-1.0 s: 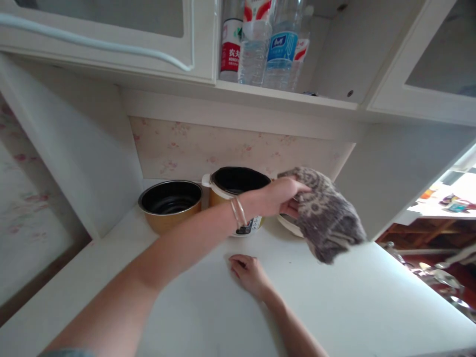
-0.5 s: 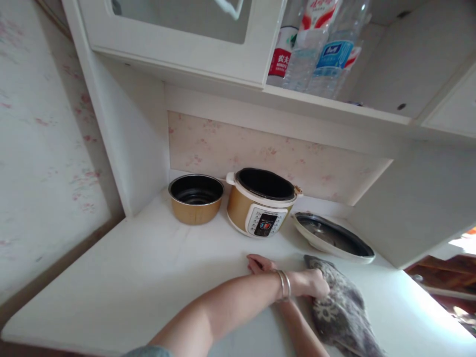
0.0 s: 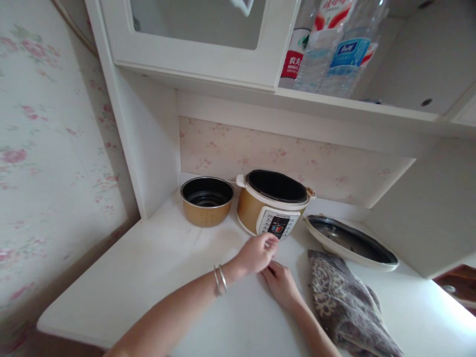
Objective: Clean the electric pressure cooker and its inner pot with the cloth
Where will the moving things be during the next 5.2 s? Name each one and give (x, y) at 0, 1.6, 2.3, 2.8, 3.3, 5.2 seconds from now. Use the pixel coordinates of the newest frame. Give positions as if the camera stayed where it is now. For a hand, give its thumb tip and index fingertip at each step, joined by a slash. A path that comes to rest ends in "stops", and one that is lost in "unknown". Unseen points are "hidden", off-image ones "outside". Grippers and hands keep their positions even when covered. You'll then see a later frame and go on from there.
gold inner pot with black lining: (207, 200) (192, 165) (289, 160) (281, 178) (278, 183) (276, 183)
left hand: (278, 244)/(281, 243) (171, 177)/(169, 165) (266, 159)/(269, 149) (262, 175)/(262, 178) (257, 182)/(252, 177) (247, 181)/(251, 177)
right hand: (261, 263)/(258, 263) (217, 180)/(224, 162) unknown

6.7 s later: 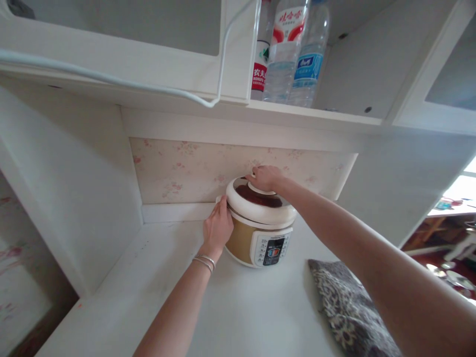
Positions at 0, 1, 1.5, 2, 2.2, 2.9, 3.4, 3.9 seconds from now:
grey patterned cloth: (350, 309) (350, 309) (350, 309) (350, 309) (350, 309) (365, 302) (338, 217) (260, 182)
right hand: (246, 176)/(254, 173) (247, 178)/(253, 178) (248, 180)/(251, 182) (281, 200)/(274, 192) (315, 246)/(311, 232) (341, 296)/(333, 276) (346, 205)/(344, 199) (249, 170)/(245, 167)

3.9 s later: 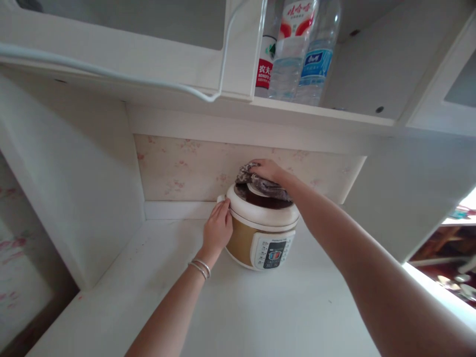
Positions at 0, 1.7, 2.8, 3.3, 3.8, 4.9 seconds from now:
grey patterned cloth: (262, 182) (241, 179) (289, 196) (281, 195) (234, 204) (263, 174)
right hand: (251, 170)/(247, 167) (221, 187)/(223, 190) (287, 208)/(279, 194) (280, 205)/(276, 192) (236, 217)/(228, 207) (259, 172)/(263, 177)

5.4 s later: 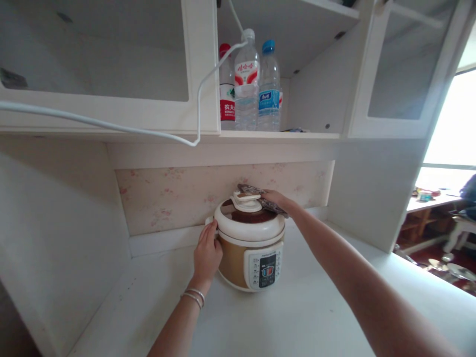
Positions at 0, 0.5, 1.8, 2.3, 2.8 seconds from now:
grey patterned cloth: (264, 199) (269, 213) (249, 227) (235, 212) (225, 201)
right hand: (261, 196)/(258, 194) (271, 218)/(272, 208) (260, 246)/(252, 228) unknown

